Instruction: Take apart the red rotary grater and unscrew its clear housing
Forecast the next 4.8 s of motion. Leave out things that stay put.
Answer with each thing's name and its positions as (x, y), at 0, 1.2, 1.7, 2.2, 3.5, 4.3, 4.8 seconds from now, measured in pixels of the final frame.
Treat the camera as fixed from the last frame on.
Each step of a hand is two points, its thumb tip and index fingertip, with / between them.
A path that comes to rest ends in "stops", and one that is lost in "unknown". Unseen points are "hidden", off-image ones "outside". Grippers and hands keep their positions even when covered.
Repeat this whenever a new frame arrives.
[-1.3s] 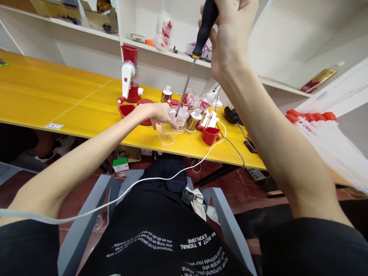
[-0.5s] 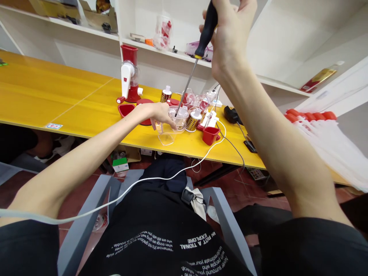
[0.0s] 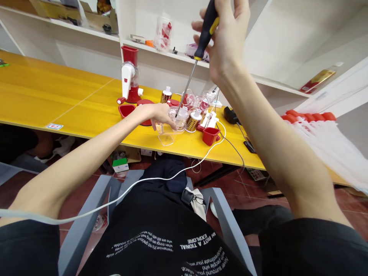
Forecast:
black and yellow screwdriver: (197, 60) (201, 63) (204, 61) (207, 59) (194, 58) (196, 59) (206, 61)
left hand: (177, 134)/(174, 122) (177, 131)/(173, 121) (173, 130)/(169, 120) (173, 127)/(171, 119) (176, 123)/(172, 105) (180, 122)/(170, 104) (179, 122)/(169, 106)
right hand: outside (232, 6)/outside unknown

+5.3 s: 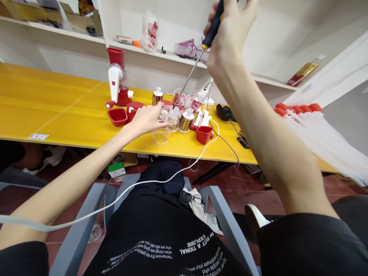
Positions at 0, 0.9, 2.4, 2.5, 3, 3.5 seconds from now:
black and yellow screwdriver: (204, 49) (185, 59) (181, 57) (181, 57) (186, 58) (184, 57)

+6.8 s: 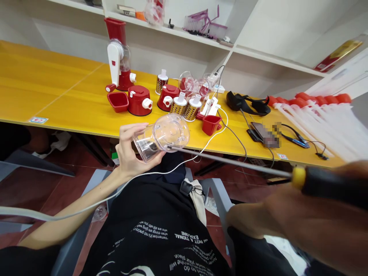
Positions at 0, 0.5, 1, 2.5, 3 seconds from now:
black and yellow screwdriver: hidden (188, 24) (179, 21) (207, 4) (198, 25)
clear plastic grater housing: (163, 137) (164, 107) (166, 108) (164, 105) (165, 105)
left hand: (166, 152)/(146, 127) (164, 110)/(154, 94) (163, 113)/(152, 88) (166, 113)/(149, 84) (165, 113)/(149, 85)

